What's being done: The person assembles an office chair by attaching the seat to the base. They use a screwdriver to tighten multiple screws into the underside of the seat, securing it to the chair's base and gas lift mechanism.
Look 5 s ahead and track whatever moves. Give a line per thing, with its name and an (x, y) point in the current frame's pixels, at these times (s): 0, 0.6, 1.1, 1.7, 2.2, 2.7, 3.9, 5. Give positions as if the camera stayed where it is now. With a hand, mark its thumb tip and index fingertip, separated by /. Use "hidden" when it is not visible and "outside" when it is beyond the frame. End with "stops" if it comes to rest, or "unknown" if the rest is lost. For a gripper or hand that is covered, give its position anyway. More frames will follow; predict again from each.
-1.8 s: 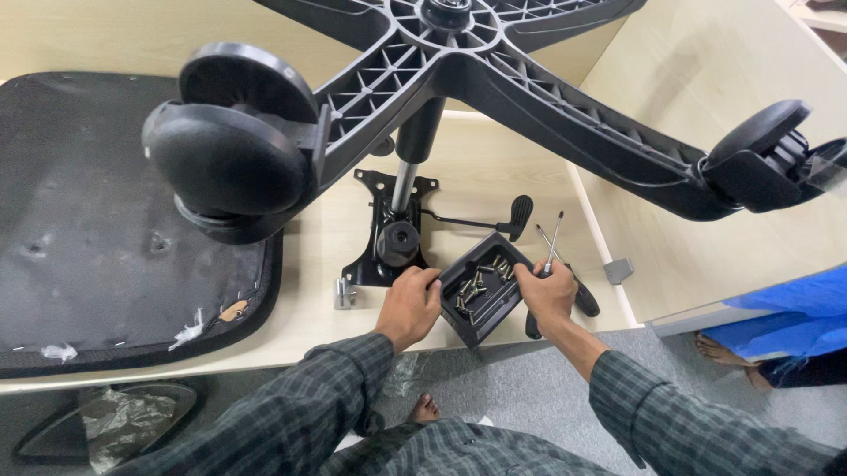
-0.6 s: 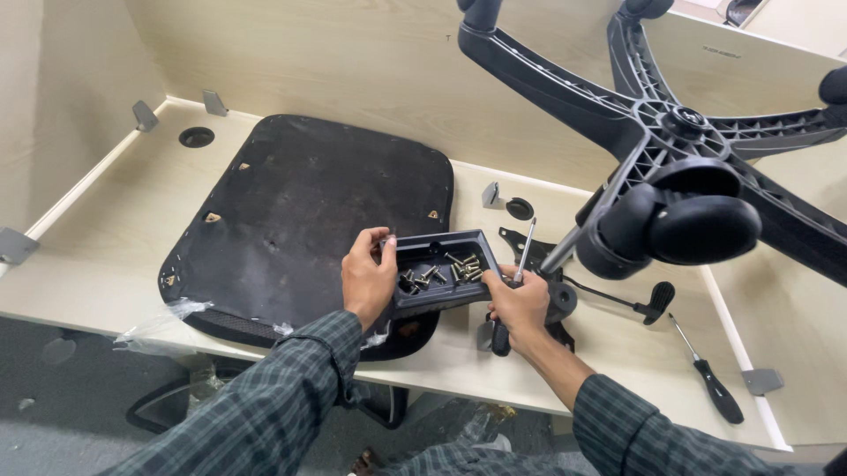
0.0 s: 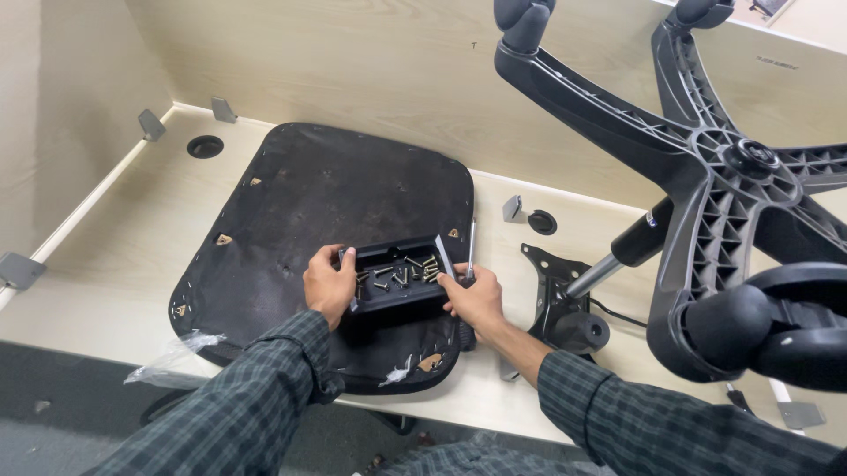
black plastic tray of screws: (397, 276) (382, 250) (338, 211) (342, 209) (351, 209) (353, 199) (301, 172) (168, 156)
black-handled screwdriver: (468, 283) (455, 260) (418, 220) (413, 225) (412, 227) (415, 222) (367, 199) (314, 186)
left hand: (351, 249)/(340, 247) (345, 237)/(332, 234) (316, 223)/(304, 195) (338, 209)/(325, 173) (354, 211)/(347, 209) (351, 204)/(343, 184) (305, 186)/(297, 177) (164, 168)/(155, 163)
right hand: (441, 276)/(448, 275) (425, 252)/(438, 250) (388, 211)/(409, 202) (376, 217)/(397, 214) (375, 231)/(398, 223) (381, 220)/(401, 218) (330, 197)/(354, 194) (285, 177)/(302, 183)

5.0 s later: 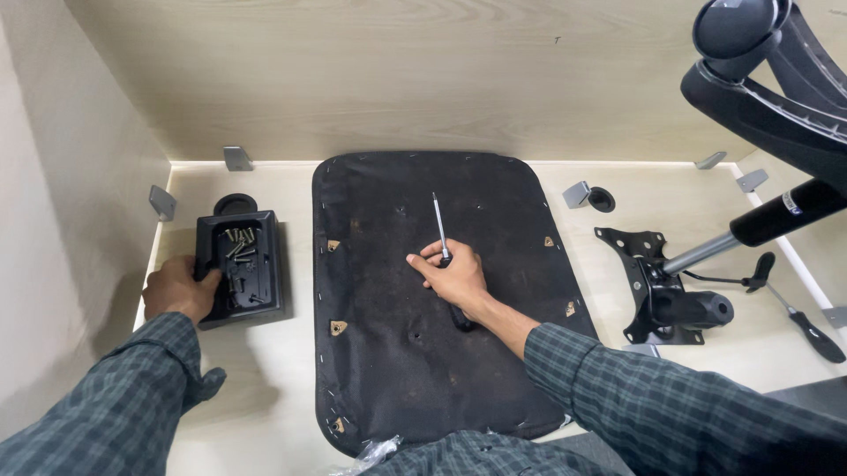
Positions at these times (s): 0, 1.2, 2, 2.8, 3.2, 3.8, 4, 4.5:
black plastic tray of screws: (241, 267) (265, 287) stops
black-handled screwdriver: (447, 260) (442, 260) (436, 265) (429, 267) (427, 269) (425, 267) (420, 251) (387, 217)
left hand: (218, 274)/(200, 270) (259, 306)/(264, 293) (339, 243)/(334, 244) (326, 237)/(321, 237) (341, 241)/(332, 237) stops
right hand: (411, 260)/(424, 258) (414, 266)/(419, 260) (420, 280)/(418, 255) (419, 292)/(418, 258) (429, 292)/(415, 258) (427, 281)/(423, 246) (424, 267)/(419, 237) (383, 212)/(402, 187)

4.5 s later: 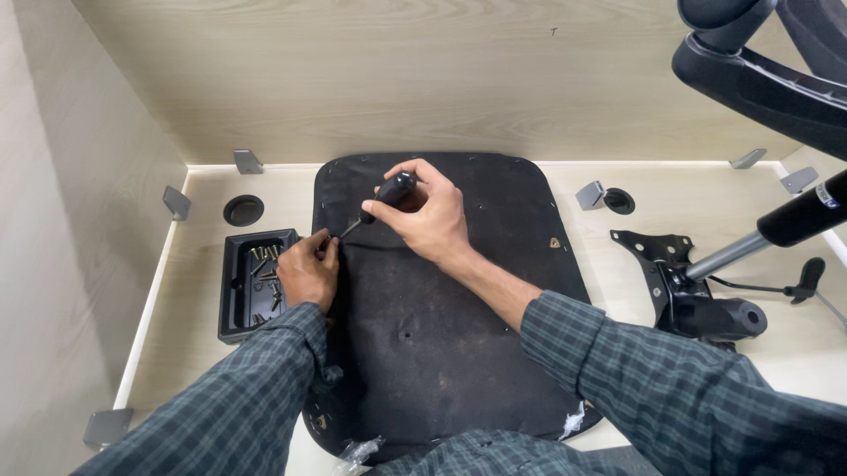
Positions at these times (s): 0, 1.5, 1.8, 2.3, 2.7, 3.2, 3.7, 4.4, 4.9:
black-handled screwdriver: (372, 210) (330, 192) (331, 186) (337, 184) (324, 190) (321, 187) (319, 187) (327, 193) (311, 192)
right hand: (367, 204)/(387, 180) (319, 201)/(300, 143) (317, 185)/(306, 119) (324, 173)/(319, 109) (313, 191)/(301, 131) (304, 185)/(289, 136) (298, 182)/(285, 143) (305, 198)/(303, 134) (301, 202)/(297, 152)

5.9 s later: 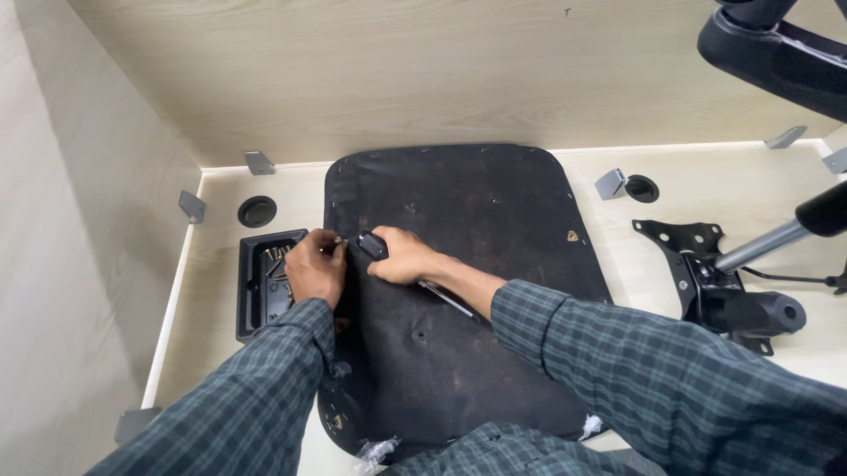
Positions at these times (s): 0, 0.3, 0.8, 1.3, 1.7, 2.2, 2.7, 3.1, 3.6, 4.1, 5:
black-handled screwdriver: (412, 271) (410, 277) (407, 277) (419, 276) (445, 274) (505, 300) (633, 329) (723, 340) (792, 342) (824, 351) hidden
wheeled chair base with gas lift and mounting plate: (823, 212) (823, 212) (823, 212) (823, 212) (823, 212) (823, 212) (823, 212) (823, 212) (823, 212) (823, 212) outside
small metal screw: (339, 242) (343, 243) (343, 241) (340, 241) (372, 243) stops
left hand: (341, 242)/(333, 237) (345, 244)/(333, 247) (338, 245)/(332, 233) (340, 250)/(324, 224) (348, 254)/(307, 218) (423, 265)/(414, 246) (561, 309)/(551, 284) (672, 317)/(645, 278) (733, 319)/(707, 285) (768, 284)/(749, 250) outside
right hand: (370, 270)/(370, 244) (368, 274)/(366, 256) (371, 282)/(350, 246) (382, 270)/(363, 239) (408, 245)/(409, 231) (467, 248)/(475, 240) (603, 270)/(595, 252) (691, 299)/(680, 278) (757, 275)/(749, 275) (842, 240)/(837, 243) (825, 270)/outside

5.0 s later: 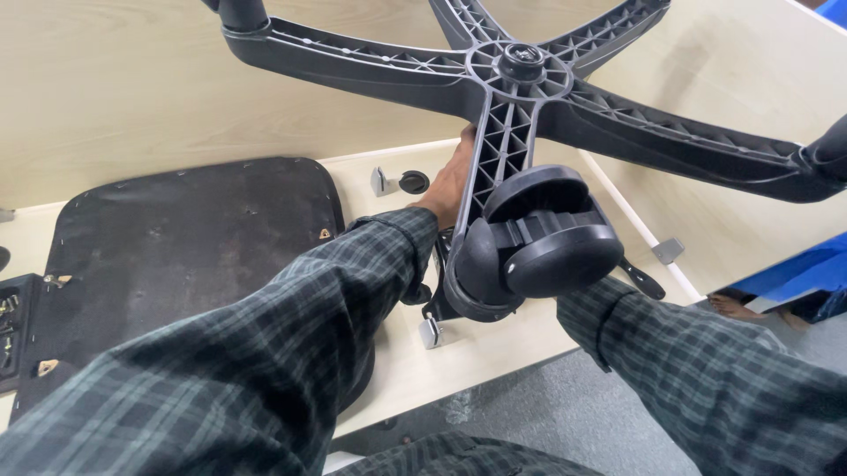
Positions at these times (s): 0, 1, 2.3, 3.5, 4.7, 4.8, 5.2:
black-handled screwdriver: hidden hidden (258, 289) (122, 315) (122, 274) (103, 263) outside
wheeled chair base with gas lift and mounting plate: (496, 145) (468, 150) (466, 165) stops
left hand: (498, 179)/(481, 123) (475, 203)/(460, 152) (219, 214)/(225, 201) outside outside outside (15, 276)/(16, 267)
right hand: (482, 237)/(501, 229) (445, 218)/(472, 191) (198, 248)/(231, 202) (50, 310)/(48, 295) (61, 221)/(75, 221) (35, 209)/(52, 208) outside

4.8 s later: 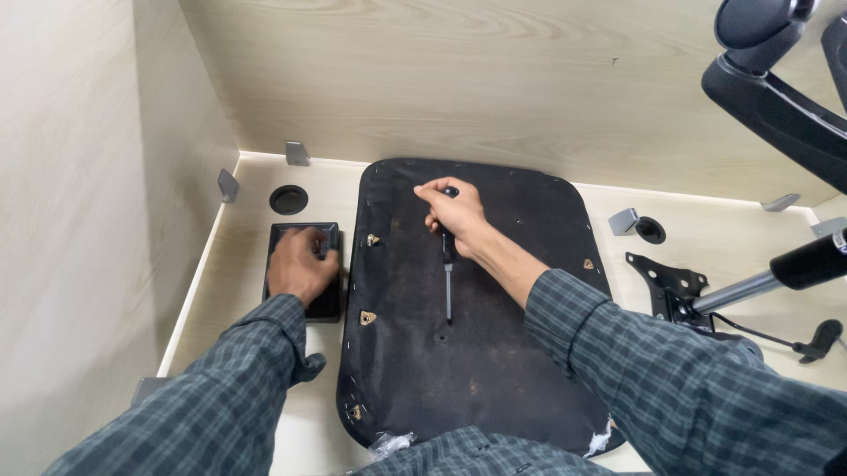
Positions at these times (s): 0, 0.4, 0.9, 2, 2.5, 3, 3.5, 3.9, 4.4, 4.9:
black-handled screwdriver: (449, 254) (398, 192) (393, 183) (379, 185) (375, 188) (375, 191) (380, 187) (382, 187) (387, 188) (392, 187)
left hand: (333, 256)/(322, 240) (376, 242)/(372, 234) stops
right hand: (420, 193)/(424, 194) (393, 176)/(405, 142) (393, 166)/(406, 136) (373, 160)/(381, 123) (363, 170)/(369, 139) (362, 175)/(361, 147) (384, 180)/(361, 140) (371, 178)/(374, 130) (382, 177)/(382, 134) (384, 167)/(389, 116)

